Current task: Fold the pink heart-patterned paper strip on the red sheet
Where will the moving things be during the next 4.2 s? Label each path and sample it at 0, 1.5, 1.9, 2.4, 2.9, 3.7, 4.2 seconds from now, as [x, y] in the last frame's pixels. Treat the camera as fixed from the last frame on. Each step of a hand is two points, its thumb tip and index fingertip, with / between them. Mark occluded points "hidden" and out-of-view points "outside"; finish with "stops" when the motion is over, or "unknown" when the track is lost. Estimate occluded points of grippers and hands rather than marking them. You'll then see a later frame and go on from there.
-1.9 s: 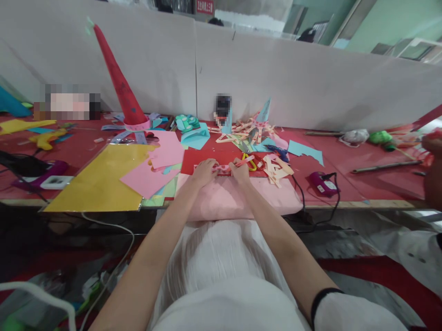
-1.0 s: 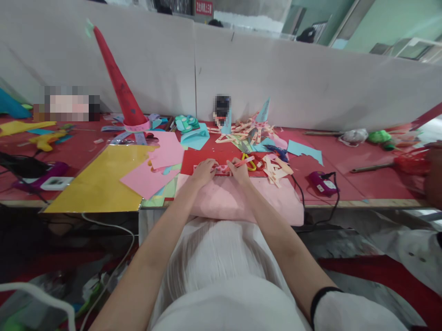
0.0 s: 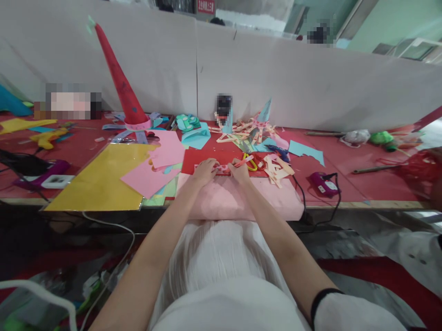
pink marker pen: [241, 163] [241, 162] [241, 163] [241, 163] [250, 162] [242, 165] [241, 167]
right hand: [228, 164]/[233, 167] [227, 161]/[233, 167] [227, 163]/[233, 167] [227, 161]/[233, 167] [237, 157]/[240, 163] [233, 158]/[231, 160] [228, 161]/[231, 160]

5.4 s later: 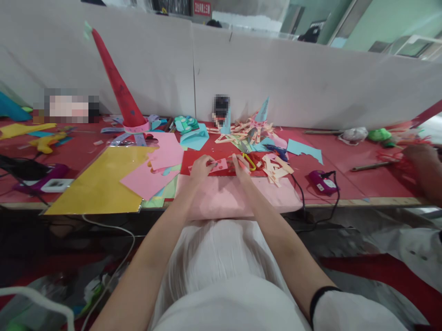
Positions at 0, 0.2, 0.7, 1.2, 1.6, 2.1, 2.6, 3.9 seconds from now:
pink heart-patterned paper strip: [220, 165] [219, 162] [221, 156] [222, 155] [221, 154] [222, 154] [223, 154] [229, 153]
left hand: [215, 163]/[214, 164] [213, 161]/[214, 161] [202, 156]/[205, 153] [202, 156]/[201, 154] [204, 158]/[202, 153] [206, 158]/[206, 155] [211, 152]/[207, 159] [208, 155]/[207, 160]
right hand: [232, 154]/[229, 158] [225, 159]/[224, 163] [239, 153]/[237, 159] [239, 153]/[238, 159] [239, 154]/[236, 158] [238, 153]/[239, 158] [241, 152]/[240, 158] [252, 152]/[251, 152]

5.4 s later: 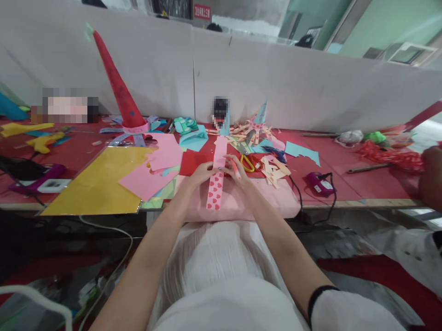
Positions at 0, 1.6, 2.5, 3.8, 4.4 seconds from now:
pink heart-patterned paper strip: [218, 173] [228, 166] [229, 160] [230, 159] [225, 163]
pink marker pen: [235, 167] [248, 166] [248, 166] [252, 164] [232, 168]
left hand: [222, 169]/[221, 167] [218, 172]/[220, 162] [198, 147]/[198, 160] [204, 161]/[203, 151] [196, 167]/[204, 155]
right hand: [221, 168]/[224, 158] [248, 156]/[247, 157] [250, 157]/[249, 158] [254, 158]/[253, 156] [223, 164]/[223, 165]

